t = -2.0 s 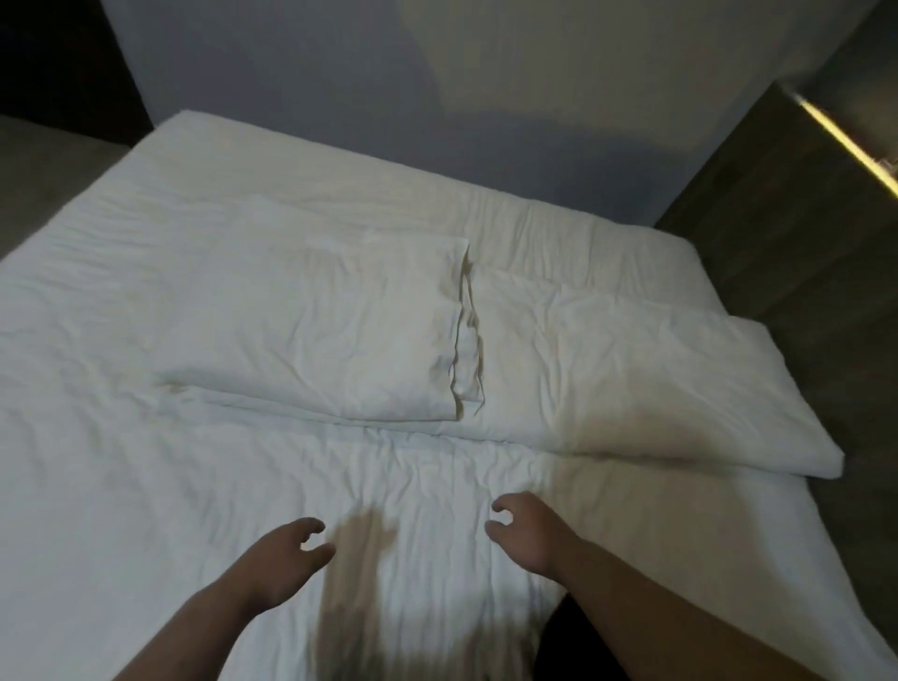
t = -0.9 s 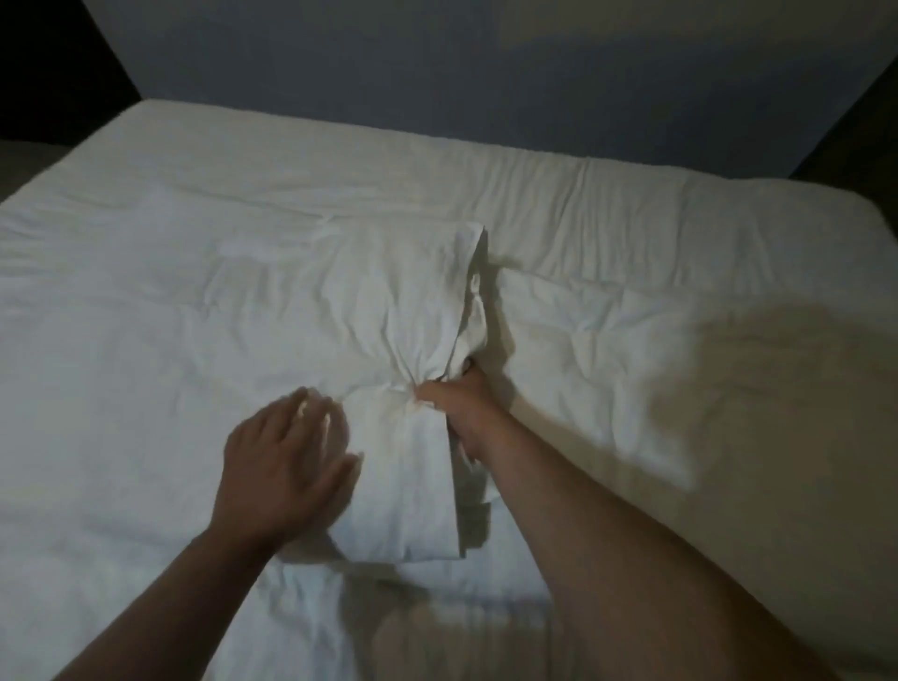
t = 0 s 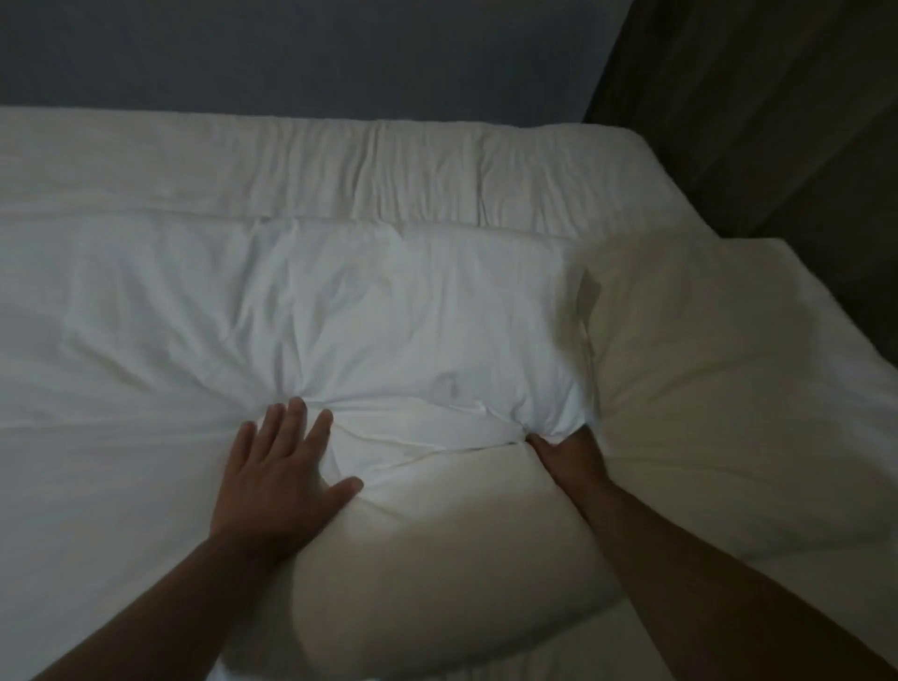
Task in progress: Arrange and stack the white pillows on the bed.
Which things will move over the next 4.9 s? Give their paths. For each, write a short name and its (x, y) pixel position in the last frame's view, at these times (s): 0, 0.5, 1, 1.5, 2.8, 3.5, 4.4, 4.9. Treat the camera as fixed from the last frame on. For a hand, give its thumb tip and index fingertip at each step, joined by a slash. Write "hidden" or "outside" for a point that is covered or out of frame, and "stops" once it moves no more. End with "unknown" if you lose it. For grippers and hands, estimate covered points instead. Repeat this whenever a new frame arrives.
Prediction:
folded white duvet: (470, 414) (464, 401) (536, 396) (557, 396) (720, 389) (749, 381) (582, 406) (525, 357)
left hand: (358, 474)/(325, 400) (362, 449)/(328, 389) (566, 353)/(588, 334) (511, 339)/(517, 326) (767, 308)/(721, 246) (817, 310)/(789, 258) (411, 330)/(353, 283) (402, 350)/(352, 305)
right hand: (518, 432)/(539, 407) (510, 410)/(527, 394) (522, 413)/(535, 388) (533, 413)/(548, 404) (854, 387)/(861, 384) (888, 338)/outside (539, 314)/(535, 263) (498, 339)/(502, 294)

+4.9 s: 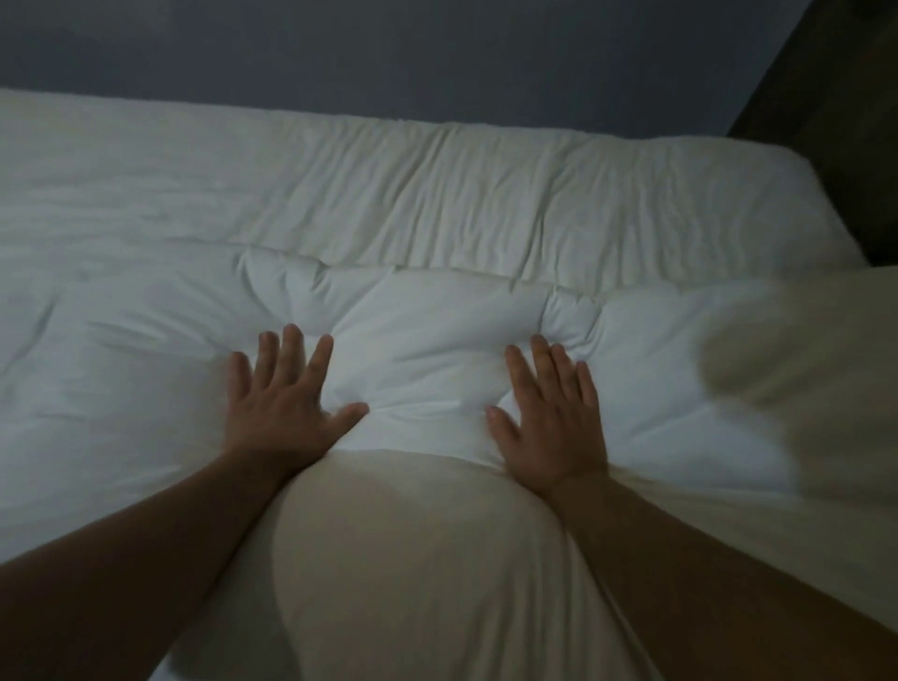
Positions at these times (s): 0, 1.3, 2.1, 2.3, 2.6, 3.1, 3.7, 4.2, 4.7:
folded white duvet: (519, 449) (479, 473) (454, 553) (454, 553) (415, 530) (338, 534) (420, 517) (611, 506) (890, 533)
left hand: (362, 402)/(322, 334) (364, 391)/(336, 332) (358, 628)/(344, 512) (83, 492)/(23, 453) (31, 510)/(9, 495) outside outside (346, 625)/(377, 452) outside
right hand: (494, 412)/(516, 352) (493, 403)/(518, 355) (468, 595)/(510, 518) (447, 589)/(494, 504) (299, 592)/(357, 494) (286, 589)/(341, 502) (283, 459)/(400, 405) (774, 495)/(830, 425) outside

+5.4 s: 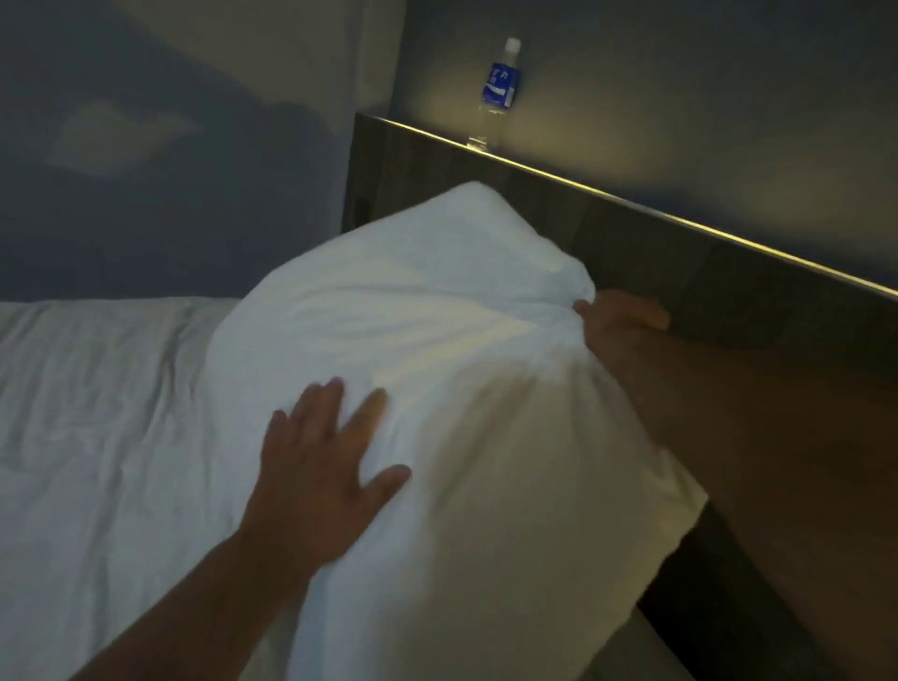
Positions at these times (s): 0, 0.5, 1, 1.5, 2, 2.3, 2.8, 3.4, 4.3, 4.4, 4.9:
folded white duvet: (435, 428) (423, 452) (428, 435) (429, 444) (405, 435) (427, 430) (408, 432) (408, 430) (419, 451) (426, 455) (436, 452)
left hand: (397, 461)/(373, 421) (457, 381)/(449, 335) (487, 370)/(483, 338) (469, 382)/(464, 349) (427, 420)/(405, 391) (445, 442)/(408, 389) (429, 486)/(394, 432) (420, 484)/(389, 426) (429, 466)/(394, 412) (457, 449)/(406, 416) (494, 569)/(414, 487)
right hand: (575, 299)/(599, 305) (523, 383)/(538, 372) (508, 409)/(531, 398) (485, 415)/(509, 405) (497, 398)/(530, 393) (559, 443)/(595, 417) (513, 470)/(549, 460) (507, 460)/(543, 445) (507, 461)/(542, 445) (511, 462)/(543, 447) (514, 467)/(544, 449)

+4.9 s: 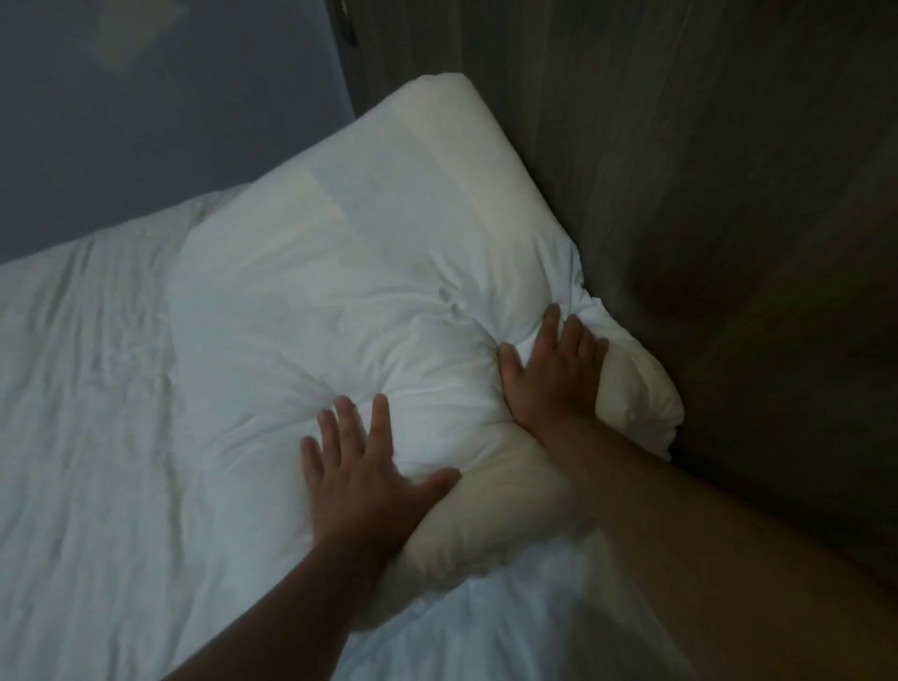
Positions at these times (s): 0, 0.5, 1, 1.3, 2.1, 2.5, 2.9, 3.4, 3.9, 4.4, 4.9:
folded white duvet: (407, 344) (386, 334) stops
left hand: (455, 468)/(371, 390) (407, 550)/(379, 530) unknown
right hand: (504, 346)/(555, 314) (634, 444)/(676, 378) unknown

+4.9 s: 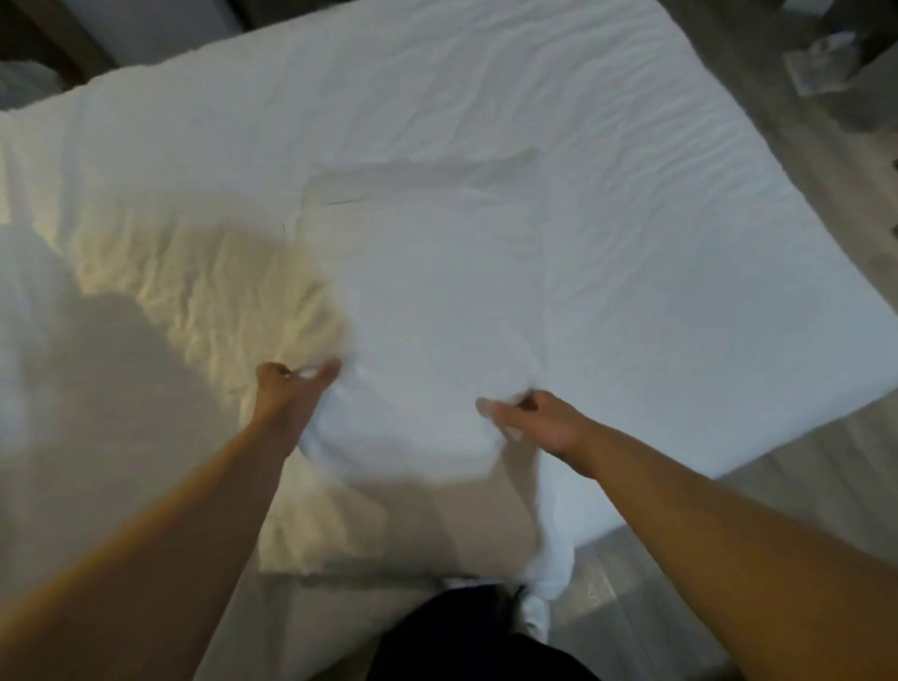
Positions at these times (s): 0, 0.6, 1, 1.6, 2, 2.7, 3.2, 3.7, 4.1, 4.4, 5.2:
white pillow: (414, 372) (493, 423) (721, 556) outside outside outside outside hidden hidden hidden hidden
left hand: (340, 359)/(304, 373) (437, 347)/(422, 340) (834, 588)/(780, 520) outside outside unknown
right hand: (483, 403)/(501, 414) (624, 389)/(638, 377) outside unknown

